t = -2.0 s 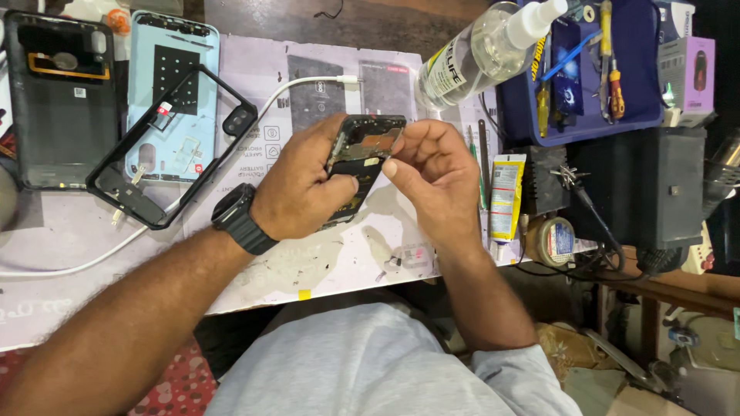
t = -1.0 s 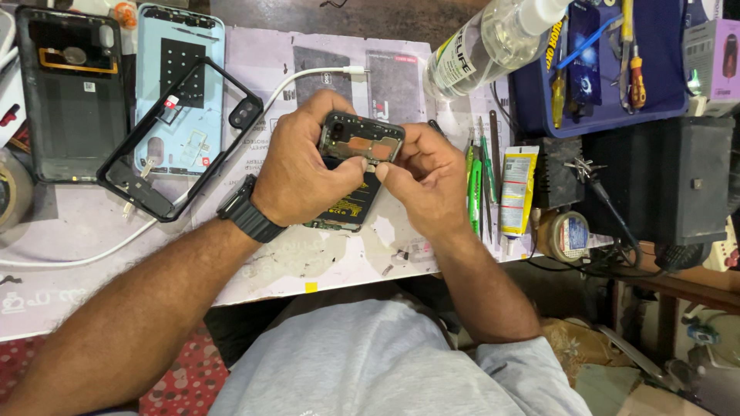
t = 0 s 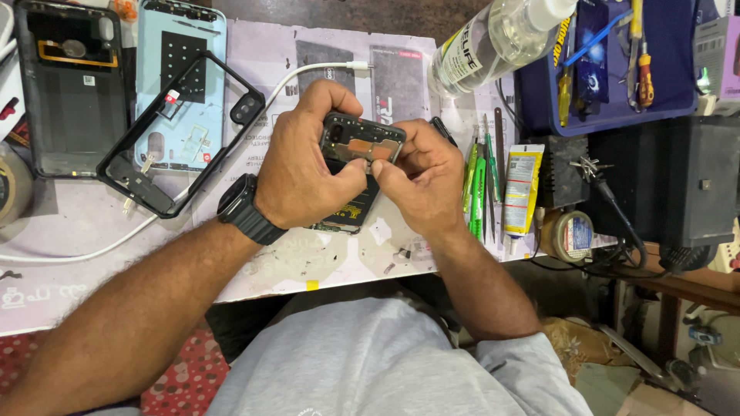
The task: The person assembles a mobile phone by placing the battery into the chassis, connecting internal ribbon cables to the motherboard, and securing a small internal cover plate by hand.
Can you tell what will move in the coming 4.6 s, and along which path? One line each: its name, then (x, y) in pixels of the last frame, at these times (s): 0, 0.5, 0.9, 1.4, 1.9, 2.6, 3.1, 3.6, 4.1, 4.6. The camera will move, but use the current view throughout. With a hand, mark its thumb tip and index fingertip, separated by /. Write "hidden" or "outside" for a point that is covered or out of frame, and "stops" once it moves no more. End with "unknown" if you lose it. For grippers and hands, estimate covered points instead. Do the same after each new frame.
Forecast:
right hand: (378, 164)/(382, 144) (381, 166)/(382, 143) (380, 166)/(382, 143) (383, 159)/(386, 145) (379, 164)/(385, 148) (387, 167)/(383, 146) (385, 166)/(379, 147) (385, 167)/(378, 146) (388, 164)/(385, 144) (395, 155)/(414, 116)

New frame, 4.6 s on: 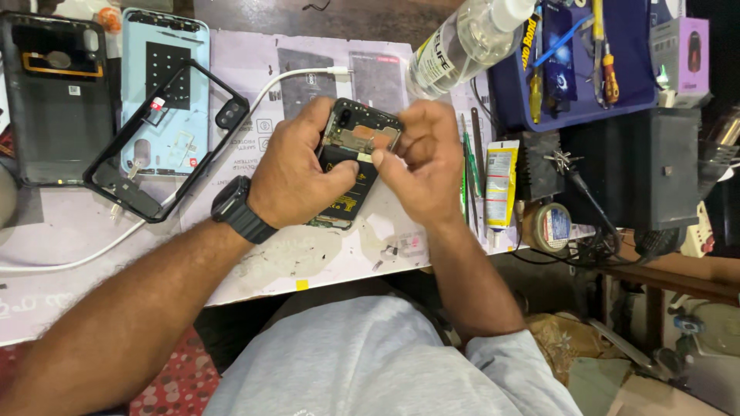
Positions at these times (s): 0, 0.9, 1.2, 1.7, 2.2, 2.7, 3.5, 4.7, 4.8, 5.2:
left hand: (352, 162)/(347, 120) (351, 160)/(343, 117) (356, 164)/(344, 118) (356, 168)/(348, 120) (358, 171)/(351, 125) (357, 160)/(344, 126) (342, 163)/(348, 127) (341, 150)/(347, 119) (346, 150)/(337, 94) (342, 143)/(323, 78)
right hand: (378, 156)/(394, 118) (372, 166)/(380, 143) (381, 154)/(407, 130) (378, 155)/(408, 124) (379, 160)/(407, 129) (369, 165)/(399, 130) (371, 167)/(399, 127) (362, 168)/(395, 140) (363, 170)/(396, 132) (354, 170)/(373, 121)

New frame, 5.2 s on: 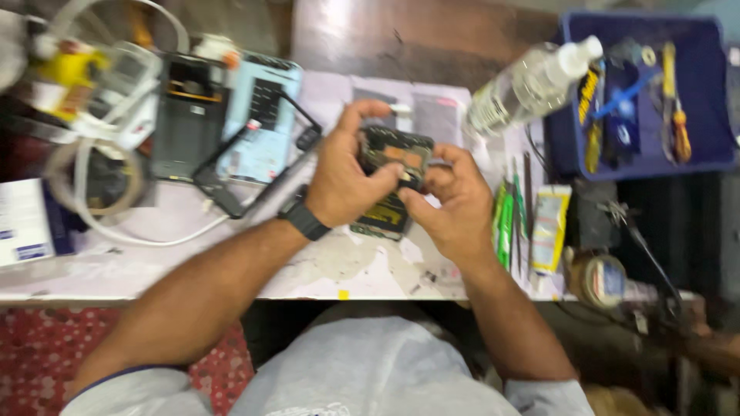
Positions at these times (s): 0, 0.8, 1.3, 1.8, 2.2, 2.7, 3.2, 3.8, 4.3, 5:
opened phone chassis with battery: (391, 181) (413, 183) (404, 184) (404, 183) (404, 183) (405, 182) (406, 183) (405, 184) (396, 183) (416, 176)
left hand: (396, 167)/(386, 111) (420, 181)/(423, 149) (411, 186)/(408, 151) (412, 187)/(407, 153) (411, 186)/(406, 153) (409, 186)/(406, 156) (409, 190)/(408, 160) (405, 189)/(412, 158) (399, 192)/(409, 165) (417, 193)/(438, 154)
right hand: (404, 192)/(425, 150) (433, 185)/(455, 163) (424, 184)/(431, 169) (423, 182)/(428, 169) (423, 182)/(428, 169) (424, 186)/(433, 175) (438, 173)/(454, 169) (429, 176)/(440, 168) (422, 173)/(430, 159) (429, 189)/(440, 174)

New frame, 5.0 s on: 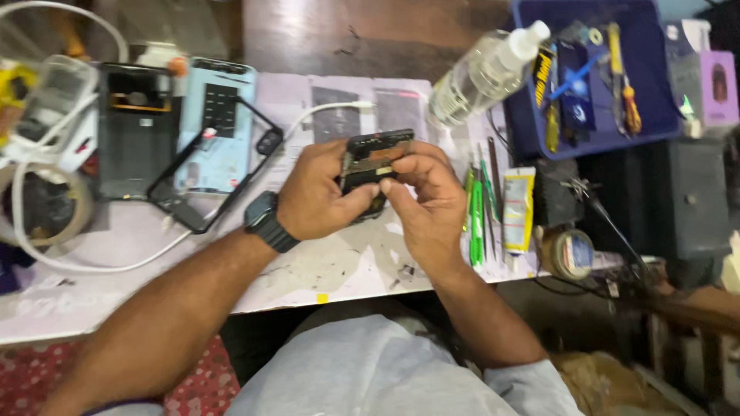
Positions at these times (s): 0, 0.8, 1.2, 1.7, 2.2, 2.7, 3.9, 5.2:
opened phone chassis with battery: (372, 172) (370, 168) (368, 167) (369, 167) (362, 166) (361, 178) stops
green utility knife: (476, 222) (476, 222) (476, 222) (476, 222) (476, 222) (476, 222) (424, 210) (423, 222)
left hand: (374, 189)/(391, 149) (369, 187)/(382, 151) (368, 187)/(383, 148) (372, 183)/(387, 146) (368, 177)/(376, 154) stops
right hand: (387, 184)/(396, 168) (383, 182)/(388, 164) (380, 185)/(384, 166) (379, 184)/(385, 163) (434, 195)/(443, 176) (466, 224)/(484, 208) (421, 233)/(424, 188) (401, 208)/(402, 179)

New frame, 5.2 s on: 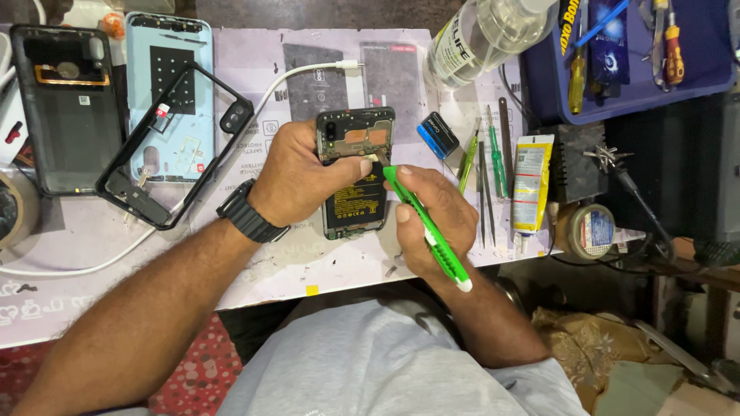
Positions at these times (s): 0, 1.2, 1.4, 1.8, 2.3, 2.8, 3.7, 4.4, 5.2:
opened phone chassis with battery: (354, 172) (351, 175) (350, 176) (351, 176) (351, 177) (351, 178) (356, 182) (354, 188) (360, 186)
green utility knife: (428, 226) (419, 228) (417, 231) (419, 228) (418, 228) (424, 229) (473, 175) stops
left hand: (364, 167)/(375, 140) (358, 164)/(371, 145) (358, 164)/(371, 145) (358, 164)/(369, 149) (358, 163)/(370, 148) (357, 164)/(370, 147) (359, 180)/(369, 161) (359, 200)/(357, 178) (363, 192)/(360, 174)
right hand: (402, 203)/(403, 170) (391, 206)/(392, 182) (388, 206)/(389, 184) (393, 206)/(389, 186) (391, 206)/(387, 188) (397, 207)/(397, 187) (379, 173)/(372, 158) (373, 191)/(374, 177) (377, 186)/(379, 179)

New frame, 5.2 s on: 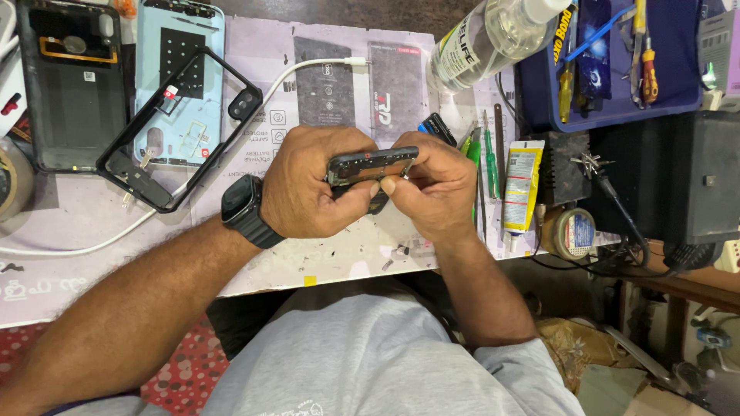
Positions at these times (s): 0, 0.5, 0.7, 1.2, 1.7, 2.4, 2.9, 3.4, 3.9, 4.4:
opened phone chassis with battery: (369, 178) (360, 170) (361, 167) (359, 171) (359, 168) (357, 173) (353, 172) (350, 171) stops
green utility knife: (474, 162) (474, 162) (474, 162) (481, 173) (510, 199) (448, 246) (434, 237) (425, 233) stops
left hand: (373, 184)/(371, 165) (366, 166)/(369, 150) (365, 163)/(367, 150) (362, 166)/(358, 150) (363, 163)/(365, 144) (361, 168)/(369, 150) (359, 166)/(362, 150) (355, 165)/(354, 151) stops
right hand: (384, 179)/(387, 172) (468, 191)/(493, 172) (460, 183)/(487, 160) (472, 176)/(489, 162) (502, 170)/(523, 128) (407, 222)/(409, 198) (401, 213)/(413, 187) (394, 206)/(403, 183) stops

